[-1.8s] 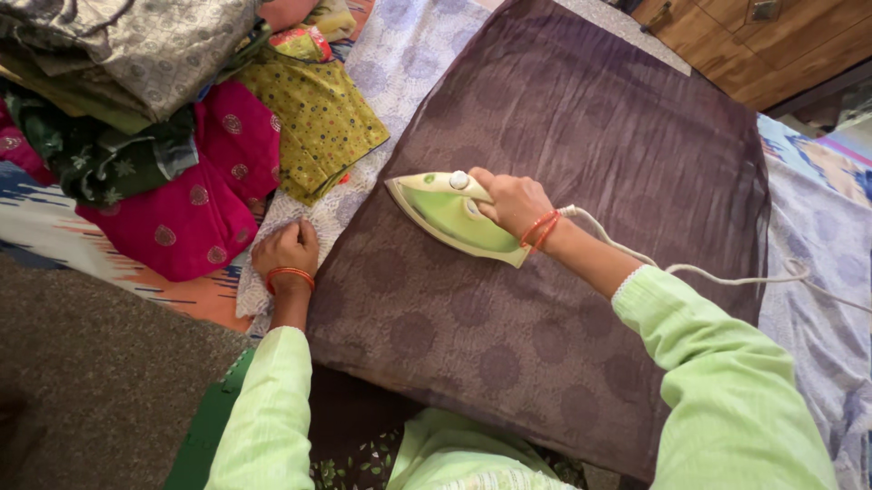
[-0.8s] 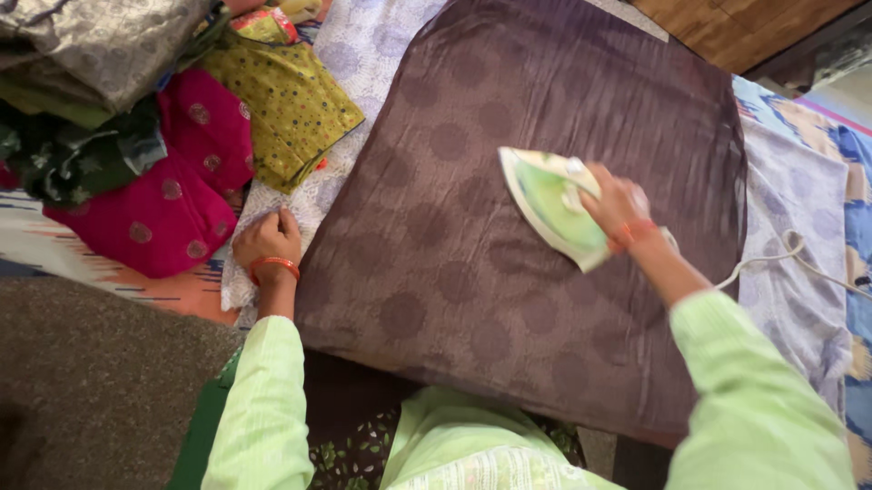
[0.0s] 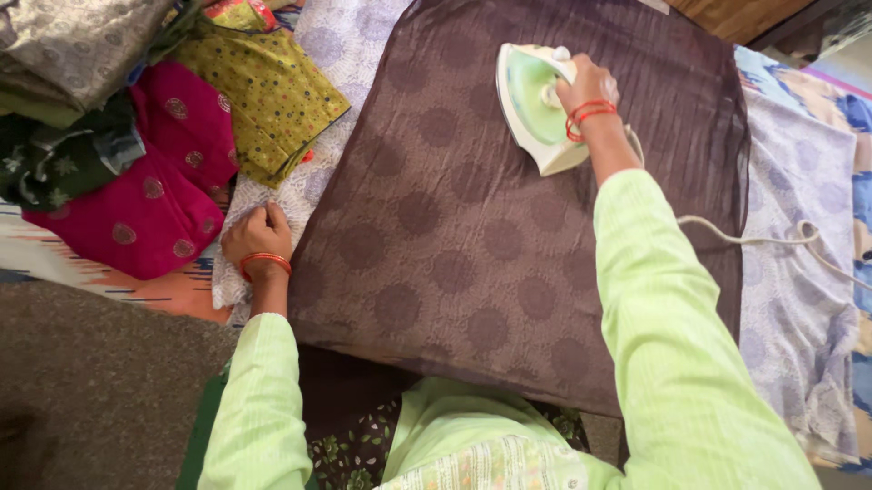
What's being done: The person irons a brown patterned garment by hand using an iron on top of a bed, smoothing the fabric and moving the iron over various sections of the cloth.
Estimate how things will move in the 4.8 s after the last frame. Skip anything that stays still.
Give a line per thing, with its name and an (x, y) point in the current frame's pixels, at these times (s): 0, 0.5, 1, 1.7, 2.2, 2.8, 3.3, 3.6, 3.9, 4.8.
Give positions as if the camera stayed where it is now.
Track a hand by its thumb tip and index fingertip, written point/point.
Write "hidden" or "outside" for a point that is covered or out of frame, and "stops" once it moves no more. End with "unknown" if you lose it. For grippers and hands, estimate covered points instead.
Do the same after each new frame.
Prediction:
green and white iron: (542, 105) (545, 301) (483, 197) (479, 301) (393, 150) (392, 222) (371, 263) (369, 312) (491, 338) (465, 192)
left hand: (270, 201)/(268, 221) (267, 202)/(267, 220) (274, 244)/(266, 259) (295, 262)/(285, 265) (292, 263)/(282, 266) (254, 254)/(262, 240) (181, 268)/(224, 229) (182, 263)/(226, 229) (203, 253)/(237, 230) (283, 231)/(263, 229)
right hand: (560, 83)/(573, 68) (567, 298)/(575, 268) (502, 183)/(512, 160) (496, 299)/(503, 269) (398, 125)/(414, 105) (403, 205)/(411, 180) (385, 256)/(378, 225) (380, 303)/(370, 276) (521, 343)/(502, 317) (484, 177)/(492, 157)

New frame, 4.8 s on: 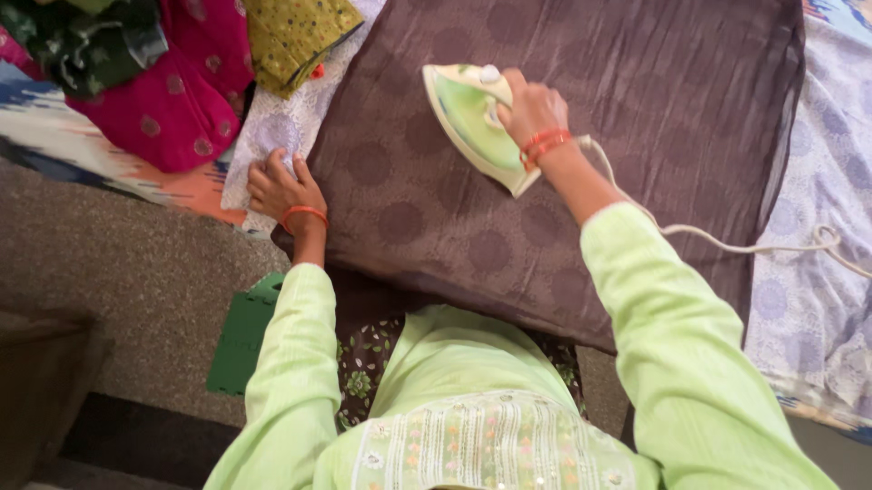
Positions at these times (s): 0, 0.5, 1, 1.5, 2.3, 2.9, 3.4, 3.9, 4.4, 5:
green and white iron: (480, 122) (522, 280) (690, 278) (667, 129) (646, 293) (632, 39) (625, 178) (616, 171) outside (586, 287)
left hand: (296, 155)/(278, 152) (293, 153)/(275, 151) (290, 155)/(277, 155) (287, 163)/(277, 164) (323, 134)/(312, 132) (342, 136)/(321, 129) (346, 133)/(322, 124) (342, 129)/(318, 123) (348, 135)/(319, 124) (335, 126)/(312, 116)
right hand: (499, 106)/(510, 85) (549, 290)/(547, 260) (714, 280)/(743, 263) (689, 113)/(710, 97) (671, 302)/(692, 280) (660, 17)/(680, 3) (650, 179)/(669, 155) (637, 168)/(658, 149) outside (607, 301)/(615, 272)

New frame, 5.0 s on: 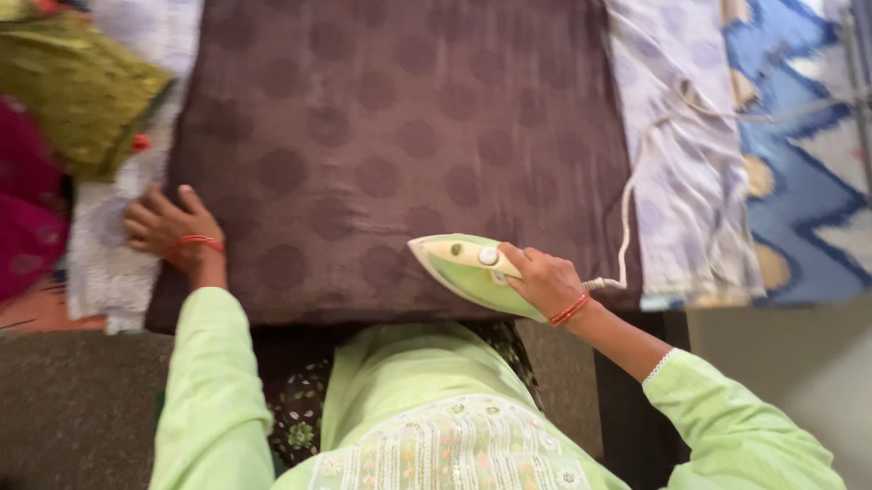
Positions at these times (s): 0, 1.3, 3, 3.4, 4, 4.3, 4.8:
green and white iron: (480, 272) (625, 106) (796, 259) (812, 131) (785, 168) stops
sheer brown cloth: (402, 136) (402, 136) (402, 136) (402, 136) (402, 136) (422, 133) (418, 142)
left hand: (185, 191)/(155, 189) (176, 210)/(146, 205) (175, 202)/(126, 191) (172, 209)/(123, 203) (171, 196)/(150, 197) (153, 184)/(142, 190) (60, 196)/(56, 197)
right hand: (502, 279)/(501, 249) (650, 88)/(668, 79) (828, 244)/(846, 256) (789, 154)/(819, 150) (741, 199)/(772, 201) (653, 226)/(677, 229) (719, 226)/(714, 224)

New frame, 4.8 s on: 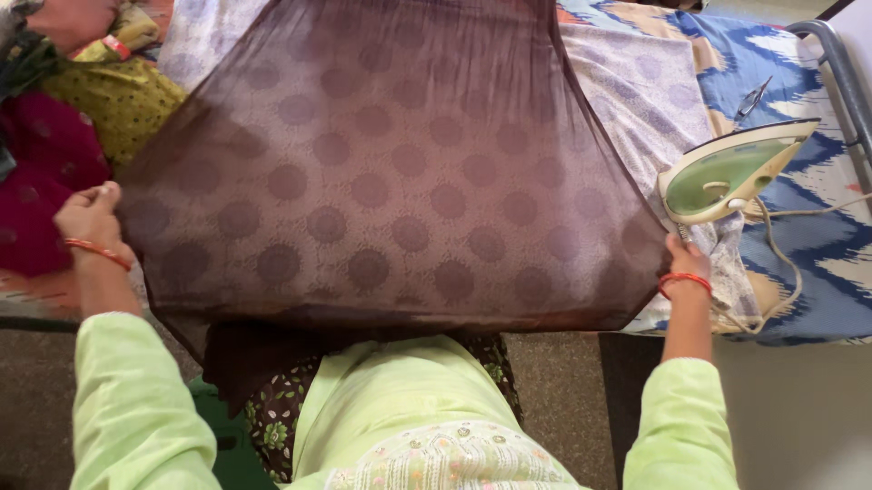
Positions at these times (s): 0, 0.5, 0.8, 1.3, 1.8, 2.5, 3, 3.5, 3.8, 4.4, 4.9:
green and white iron: (729, 173) (729, 173) (729, 173) (729, 173) (729, 173) (729, 173) (729, 173) (729, 173) (695, 143) (590, 267) (612, 201)
sheer brown cloth: (402, 170) (400, 208) (401, 209) (391, 181) (391, 181) (394, 142) (385, 166) stops
left hand: (111, 185)/(107, 188) (36, 325)/(32, 325) (117, 323)/(112, 329) (430, 267)/(428, 237) (484, 279)/(490, 248) (475, 284)/(482, 257) (475, 283)/(484, 250) (470, 271)/(478, 238) stops
right hand: (668, 228)/(667, 230) (720, 328)/(717, 330) (665, 330)/(666, 336) (615, 219)/(609, 230) (557, 84)/(536, 100) (608, 75)/(611, 64) (595, 127)/(608, 113) (674, 223)/(701, 217) (687, 161)/(705, 164) (600, 256)/(618, 244) (622, 184)/(643, 179)

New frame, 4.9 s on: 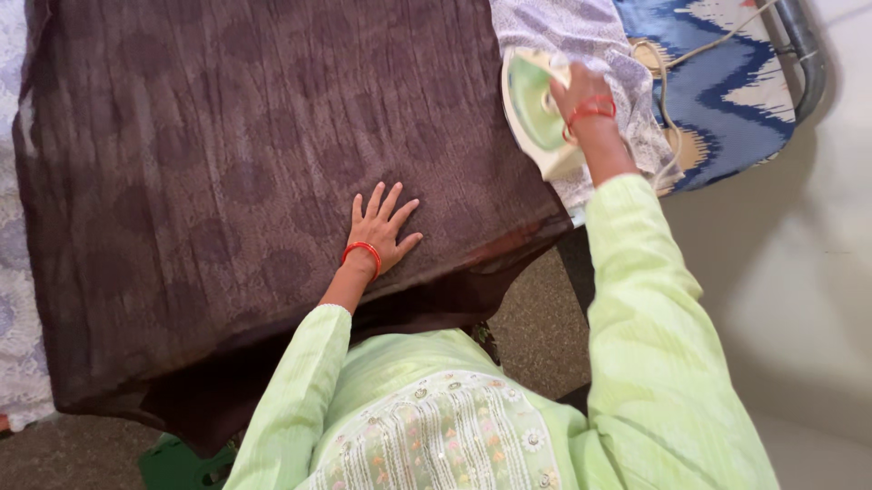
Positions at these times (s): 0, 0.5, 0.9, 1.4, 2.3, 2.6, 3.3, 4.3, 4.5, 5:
green and white iron: (545, 109) (561, 207) (517, 77) (496, 26) (472, 30) outside (490, 175) (422, 127) (469, 208) (421, 113)
left hand: (419, 237)/(415, 201) (313, 239)/(297, 211) (97, 248)/(45, 237) (82, 229)/(30, 227) (86, 230)/(38, 229) (84, 231)/(35, 231) (89, 226)/(34, 224) (82, 229)/(24, 224) (78, 229)/(13, 226) (45, 224)/(24, 231)
right hand: (553, 87)/(573, 73) (576, 197)/(590, 175) (526, 50)/(549, 39) outside (477, 2)/outside outside (496, 160)/(515, 144) (428, 113)/(441, 92) (475, 196)/(485, 169) (421, 90)/(436, 70)

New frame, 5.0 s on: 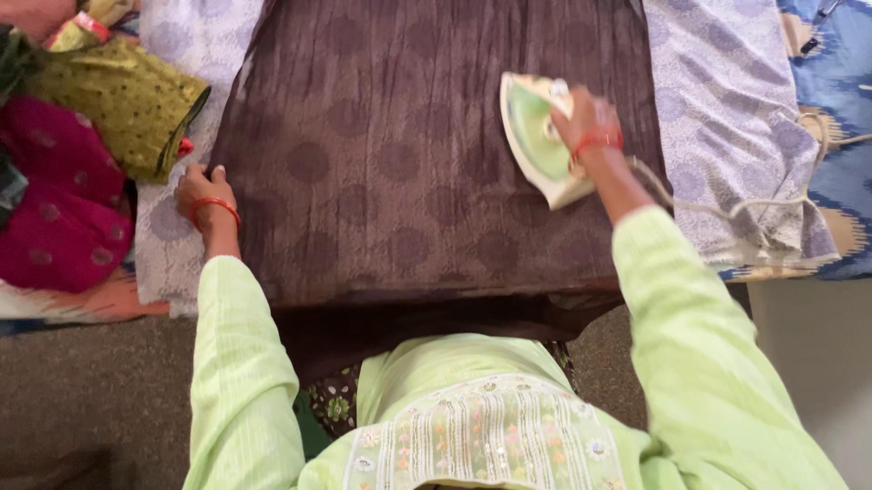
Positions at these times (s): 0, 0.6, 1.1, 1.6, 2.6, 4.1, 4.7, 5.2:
green and white iron: (545, 136) (555, 265) (525, 105) (488, 22) (435, 19) (445, 200) (407, 177) (353, 183)
sheer brown cloth: (436, 143) (433, 142) (425, 125) stops
left hand: (218, 167)/(203, 170) (194, 166)/(183, 174) (210, 171)/(202, 180) (214, 176)/(207, 187) (217, 176)/(208, 186) (216, 241)/(208, 249) (223, 239)/(214, 245) (216, 239)/(213, 245)
right hand: (551, 115)/(570, 99) (568, 265)/(573, 233) (533, 81)/(552, 70) outside outside (453, 189)/(460, 165) (409, 161)/(420, 141) (352, 168)/(360, 146)

